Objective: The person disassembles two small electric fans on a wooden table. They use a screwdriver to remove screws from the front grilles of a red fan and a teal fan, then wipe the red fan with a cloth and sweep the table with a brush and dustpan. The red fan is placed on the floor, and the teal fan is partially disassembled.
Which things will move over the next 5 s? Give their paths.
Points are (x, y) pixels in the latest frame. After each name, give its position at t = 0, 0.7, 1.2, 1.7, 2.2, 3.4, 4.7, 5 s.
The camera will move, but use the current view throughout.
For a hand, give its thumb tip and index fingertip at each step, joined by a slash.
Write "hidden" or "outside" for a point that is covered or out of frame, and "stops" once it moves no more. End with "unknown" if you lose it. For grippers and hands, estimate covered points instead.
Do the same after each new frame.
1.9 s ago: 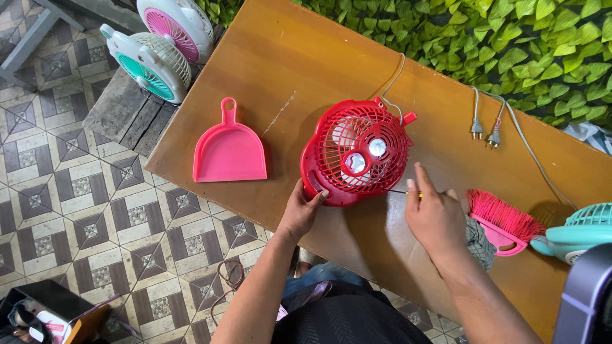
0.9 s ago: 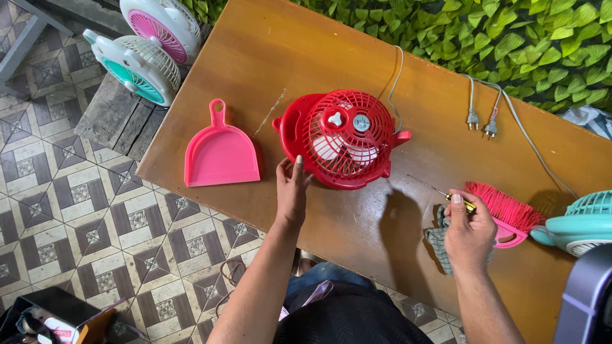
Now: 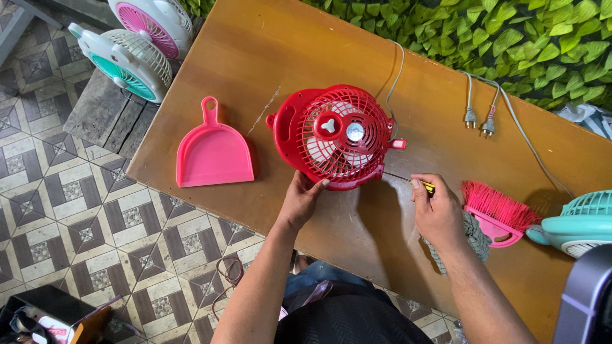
yellow and black screwdriver: (412, 183) (401, 171) (393, 169) (389, 170) (391, 170) (390, 167) (397, 170) (430, 190)
left hand: (328, 180)/(318, 160) (328, 180)/(319, 164) (325, 181)/(321, 175) (325, 181)/(322, 175) (325, 182)/(321, 176) (323, 180)/(319, 174) stops
right hand: (414, 182)/(416, 179) (404, 168)/(411, 166) (395, 167)/(400, 137) (394, 169)/(403, 140) (393, 168)/(393, 130) (395, 165)/(401, 157) (390, 164)/(400, 155) (442, 188)/(439, 180)

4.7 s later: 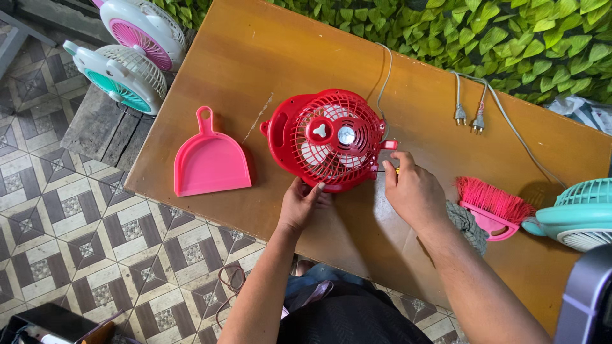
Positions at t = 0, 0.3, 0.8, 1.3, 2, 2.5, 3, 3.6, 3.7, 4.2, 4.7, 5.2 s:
red electric fan: (327, 140) (325, 140) (330, 152) (335, 140) (328, 135) (337, 133) (340, 128) (330, 104) (323, 96) (316, 95) (315, 94) (309, 96)
yellow and black screwdriver: (394, 171) (428, 189) (403, 236) (410, 224) (385, 203) (381, 208) (376, 210) (391, 189) (389, 179) (370, 169) (365, 162) (359, 134)
left hand: (323, 183)/(317, 177) (320, 182)/(317, 175) (277, 168)/(279, 165) (320, 188)/(316, 178) (307, 182)/(304, 167) (310, 182)/(307, 166) (309, 181)/(309, 164) (304, 157)/(302, 138) (301, 149)/(301, 133) (299, 149)/(299, 135) stops
right hand: (387, 165)/(396, 156) (439, 186)/(435, 179) (416, 237)/(411, 235) (422, 226)/(418, 227) (390, 205)/(391, 203) (383, 211)/(388, 207) (375, 214)/(381, 211) (393, 194)/(397, 189) (393, 186)/(396, 178) (369, 174)/(373, 168) (366, 168)/(370, 160) (360, 134)/(367, 129)

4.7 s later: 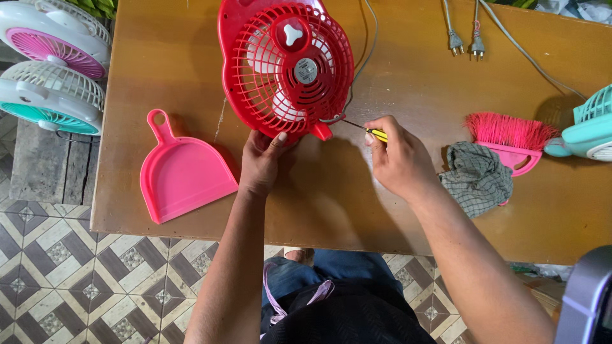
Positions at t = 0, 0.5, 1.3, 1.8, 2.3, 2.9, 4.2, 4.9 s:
red electric fan: (286, 65) (280, 69) (275, 69) (274, 69) (274, 72) (273, 72) (276, 71) (308, 90)
yellow and black screwdriver: (366, 129) (352, 98) (343, 103) (343, 103) (333, 108) (343, 107) (344, 105) (384, 179)
left hand: (283, 133)/(279, 118) (282, 131)/(279, 122) (280, 128)/(274, 130) (279, 129)/(274, 131) (279, 131)/(274, 133) (279, 128)/(271, 124) (282, 129)/(275, 128) (284, 141)/(282, 144)
right hand: (369, 136)/(371, 125) (353, 98)/(359, 89) (348, 94)/(352, 82) (350, 94)/(359, 76) (322, 83)/(316, 42) (350, 99)/(357, 74) (345, 90)/(367, 60) (387, 190)/(392, 179)

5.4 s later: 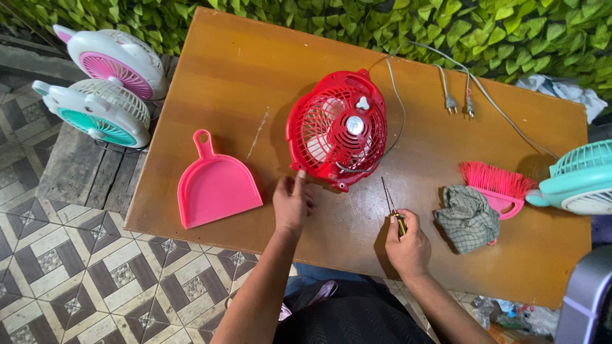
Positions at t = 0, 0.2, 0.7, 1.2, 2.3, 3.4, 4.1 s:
yellow and black screwdriver: (394, 211) (403, 192) (411, 118) (366, 30) (412, 171) (395, 168) (386, 162)
left hand: (307, 173)/(304, 180) (339, 191)/(334, 194) (327, 186)/(313, 185) (326, 188)/(307, 181) (336, 183)/(313, 166) stops
right hand: (392, 220)/(401, 212) (402, 199)/(400, 201) (401, 125)/(406, 131) (352, 52)/(347, 52) (415, 174)/(417, 171) (396, 171)/(401, 164) (388, 160)/(387, 143)

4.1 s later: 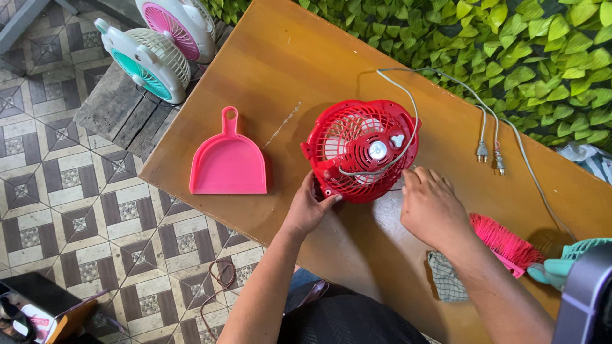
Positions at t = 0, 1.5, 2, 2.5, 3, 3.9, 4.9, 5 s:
yellow and black screwdriver: (400, 189) (393, 191) (395, 192) (397, 192) (400, 193) (406, 194) (445, 179) (445, 184)
left hand: (341, 196)/(324, 168) (341, 197)/(327, 170) (341, 197)/(325, 170) (342, 198)/(326, 170) (342, 198)/(327, 170) (338, 195)/(321, 168) (336, 176)/(321, 163) (335, 176)/(317, 164)
right hand: (402, 188)/(407, 170) (397, 195)/(402, 165) (395, 194)/(409, 155) (400, 191)/(408, 160) (397, 199)/(408, 169) (411, 184)/(422, 169) (451, 180)/(450, 178) (451, 184)/(450, 183)

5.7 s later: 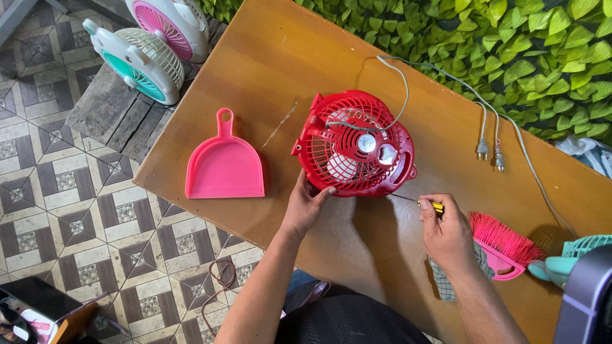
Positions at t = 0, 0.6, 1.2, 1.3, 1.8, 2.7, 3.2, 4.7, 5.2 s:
yellow and black screwdriver: (419, 202) (410, 206) (401, 201) (399, 203) (395, 207) (393, 202) (402, 200) (393, 199) (394, 194)
right hand: (422, 203)/(426, 200) (411, 211)/(415, 204) (405, 205)/(410, 182) (404, 210)/(415, 193) (394, 214)/(402, 187) (392, 205)/(401, 180) (406, 202)/(413, 180) (397, 201)/(402, 190) (399, 189)/(407, 183)

